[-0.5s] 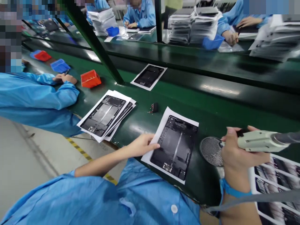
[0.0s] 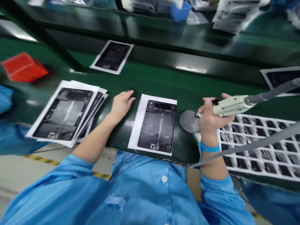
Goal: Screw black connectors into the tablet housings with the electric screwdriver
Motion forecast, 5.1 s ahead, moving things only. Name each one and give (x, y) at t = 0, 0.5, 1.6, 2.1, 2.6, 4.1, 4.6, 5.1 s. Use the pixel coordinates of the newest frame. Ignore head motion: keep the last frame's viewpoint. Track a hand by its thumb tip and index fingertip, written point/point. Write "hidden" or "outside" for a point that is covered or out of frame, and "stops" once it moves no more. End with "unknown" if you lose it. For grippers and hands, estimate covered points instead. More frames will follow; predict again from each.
pale green electric screwdriver: (230, 106) (228, 114) (225, 114) (231, 117) (209, 87) (198, 89) (226, 116) (223, 118)
small black wired connector: hidden (131, 102) (172, 105) (173, 107) stops
left hand: (135, 99)/(136, 94) (133, 103)/(133, 101) (175, 105)/(175, 107) (174, 104)/(174, 107) (176, 105)/(174, 106) stops
right hand: (208, 101)/(219, 98) (207, 106)/(218, 104) (205, 107)/(216, 103) (209, 108)/(223, 105) (190, 83)/(204, 76) (183, 86)/(196, 81) (204, 108)/(218, 107) (202, 110)/(214, 109)

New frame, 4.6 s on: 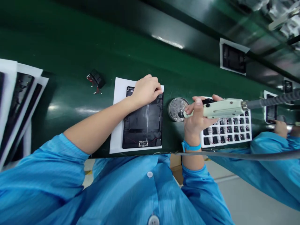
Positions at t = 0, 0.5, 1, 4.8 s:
pale green electric screwdriver: (220, 108) (215, 109) (236, 83) (213, 99)
black tablet housing on white sheet: (234, 59) (234, 59) (234, 59) (52, 101)
left hand: (163, 91)/(160, 93) (162, 91)/(159, 93) (161, 90)/(160, 93) outside/(4, 80)
right hand: (199, 99)/(210, 97) (195, 101)/(205, 99) (205, 76)/(222, 70) (193, 89)/(209, 86)

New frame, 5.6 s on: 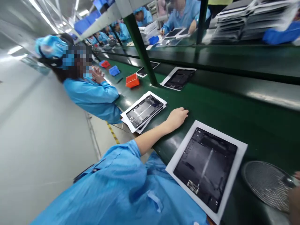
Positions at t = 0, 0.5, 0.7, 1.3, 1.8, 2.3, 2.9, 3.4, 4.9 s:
small black wired connector: hidden (209, 129) (230, 143) (230, 142) (231, 144) stops
left hand: (186, 115)/(186, 115) (212, 127)/(210, 128) (234, 142)/(230, 144) (232, 140)/(230, 143) (235, 142)/(231, 142) (239, 143)/(234, 142) (237, 143)/(233, 143) (236, 142)/(234, 144) (239, 143)/(235, 142)

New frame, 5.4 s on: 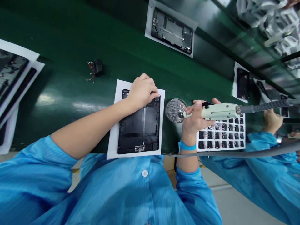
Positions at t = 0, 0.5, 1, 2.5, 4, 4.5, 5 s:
pale green electric screwdriver: (217, 111) (217, 110) (195, 77) (208, 103) (210, 99) (213, 101) (214, 99)
black tablet housing on white sheet: (139, 124) (139, 124) (139, 124) (136, 122) outside stops
black tablet housing on white sheet: (172, 30) (172, 30) (172, 30) (172, 30) (145, 36) (143, 118) (145, 118)
left hand: (161, 95)/(158, 95) (161, 95)/(158, 95) (156, 93)/(157, 95) (116, 115)/(117, 108) (137, 51)/(134, 41) (149, 143)/(141, 130) (146, 168)/(146, 156)
right hand: (200, 100)/(211, 99) (200, 99)/(214, 97) (174, 70)/(187, 63) (194, 87)/(204, 90) (199, 88)/(202, 89) (197, 92)/(201, 90) (198, 91)/(204, 89)

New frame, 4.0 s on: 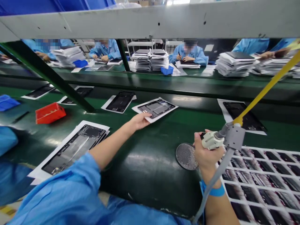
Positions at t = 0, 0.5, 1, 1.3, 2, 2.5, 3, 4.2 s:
pale green electric screwdriver: (212, 140) (212, 141) (212, 140) (213, 144) (215, 146) (215, 144) (220, 143) (200, 126)
black tablet housing on white sheet: (157, 108) (159, 162) (162, 163) stops
small black wired connector: hidden hidden hidden (134, 129) (135, 134) (163, 135) (172, 138) (174, 139)
left hand: (153, 116)/(151, 112) (162, 189)/(157, 175) (157, 219)/(158, 204) (137, 132)/(136, 129) (137, 133)/(136, 130) (164, 136)/(164, 136) (173, 135)/(173, 138) (174, 136)/(174, 138)
right hand: (195, 132)/(202, 131) (192, 135)/(201, 133) (192, 135)/(202, 132) (194, 138)/(204, 135) (196, 140)/(208, 135) (196, 139)/(208, 134) (198, 135)/(212, 130) (184, 123)/(193, 118)

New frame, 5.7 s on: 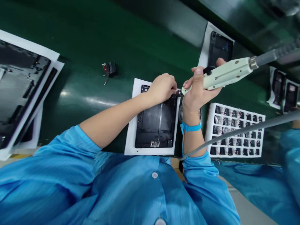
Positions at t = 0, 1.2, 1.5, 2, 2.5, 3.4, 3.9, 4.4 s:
pale green electric screwdriver: (224, 74) (233, 76) (231, 76) (220, 75) (246, 88) (227, 99) (220, 103) (222, 101)
black tablet housing on white sheet: (156, 119) (156, 119) (156, 119) (156, 119) (156, 119) (149, 117) outside outside
black tablet housing on white sheet: (219, 51) (219, 51) (219, 51) (219, 51) (219, 51) (219, 51) (219, 51) (228, 37)
left hand: (174, 90)/(175, 93) (174, 98)/(174, 98) (173, 98)/(176, 96) (170, 89)/(179, 90) (176, 88)/(178, 91) (142, 118)/(131, 115) outside (178, 45)/(171, 35)
right hand: (195, 66)/(212, 53) (205, 72)/(232, 55) (203, 71)/(227, 57) (196, 73)/(217, 59) (217, 78)/(232, 63) unknown

